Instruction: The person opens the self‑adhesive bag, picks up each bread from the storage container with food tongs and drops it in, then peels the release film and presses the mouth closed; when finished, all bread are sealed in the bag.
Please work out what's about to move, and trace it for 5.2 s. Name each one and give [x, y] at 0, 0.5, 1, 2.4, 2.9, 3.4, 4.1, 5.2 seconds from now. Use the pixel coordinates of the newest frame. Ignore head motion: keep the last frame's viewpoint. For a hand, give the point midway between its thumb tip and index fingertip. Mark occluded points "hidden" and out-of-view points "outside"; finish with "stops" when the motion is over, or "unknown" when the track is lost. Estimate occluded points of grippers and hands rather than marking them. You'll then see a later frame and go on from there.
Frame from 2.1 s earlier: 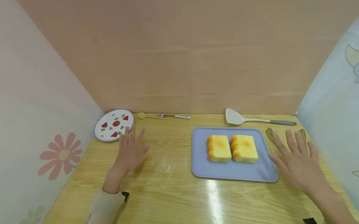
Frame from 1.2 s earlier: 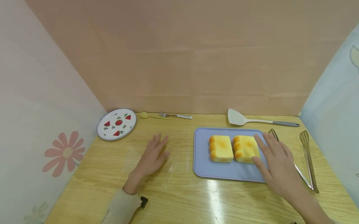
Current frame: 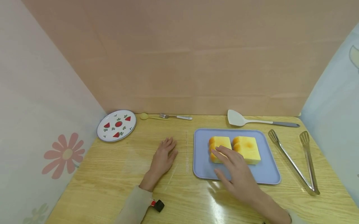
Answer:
left hand: [179, 148] [179, 149] [179, 149] [176, 145] [172, 142] stops
right hand: [216, 161] [201, 167] [196, 168] [187, 165] [188, 166] [187, 165] [198, 159] [272, 149]

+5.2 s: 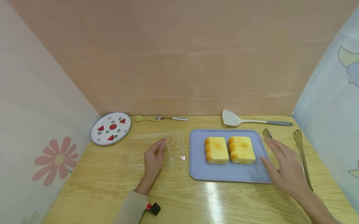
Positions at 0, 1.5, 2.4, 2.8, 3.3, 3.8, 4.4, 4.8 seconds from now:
metal food tongs: [297, 158] [293, 157] [295, 150] [290, 148] [284, 149] [275, 150] [266, 150] [260, 148]
right hand: [266, 148] [299, 159] [307, 151] [294, 153] [290, 149] [280, 152] [271, 154] [263, 150]

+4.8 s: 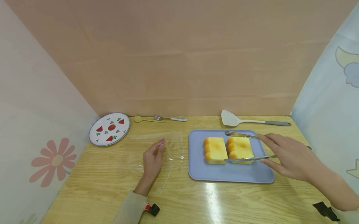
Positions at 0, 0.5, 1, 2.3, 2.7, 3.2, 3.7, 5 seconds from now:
metal food tongs: [259, 148] [250, 146] [246, 148] [218, 146] [210, 146] [203, 148] [198, 148] [198, 153]
thick yellow bread slice: [216, 151] [216, 151] [215, 150] [188, 145] [182, 146] [178, 149] [173, 150] [170, 151]
right hand: [262, 150] [256, 148] [252, 150] [222, 148] [215, 149] [210, 150] [204, 151] [204, 155]

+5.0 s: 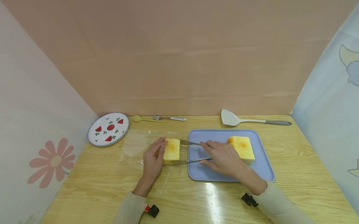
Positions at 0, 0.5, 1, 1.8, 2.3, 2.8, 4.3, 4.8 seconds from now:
metal food tongs: [198, 152] [197, 153] [197, 154] [194, 155] [193, 155] [192, 155] [191, 156] [189, 157]
thick yellow bread slice: [170, 151] [169, 151] [168, 152] [167, 153] [166, 154] [165, 154] [163, 155] [161, 156]
right hand: [204, 155] [202, 155] [202, 158] [200, 156] [198, 158] [197, 158] [196, 159] [193, 160]

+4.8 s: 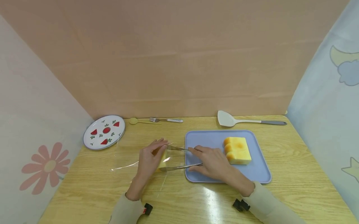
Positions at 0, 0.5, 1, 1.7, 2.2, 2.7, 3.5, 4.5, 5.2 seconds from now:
thick yellow bread slice: [158, 159] [157, 157] [156, 157] [154, 159] [154, 158] [152, 158] [153, 157] [149, 159] [148, 159]
left hand: [170, 146] [171, 147] [170, 145] [170, 145] [169, 144] [168, 144] [172, 154] [174, 148] [172, 147]

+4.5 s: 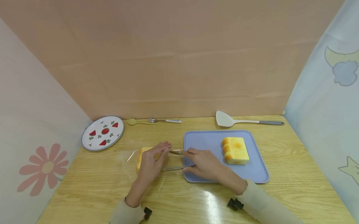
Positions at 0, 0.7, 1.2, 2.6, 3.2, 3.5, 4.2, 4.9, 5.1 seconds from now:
metal food tongs: [180, 161] [179, 161] [179, 161] [179, 161] [179, 161] [179, 160] [181, 160] [187, 159] [191, 158]
right hand: [184, 163] [183, 164] [183, 163] [184, 164] [182, 164] [183, 163] [184, 163] [191, 161] [195, 160]

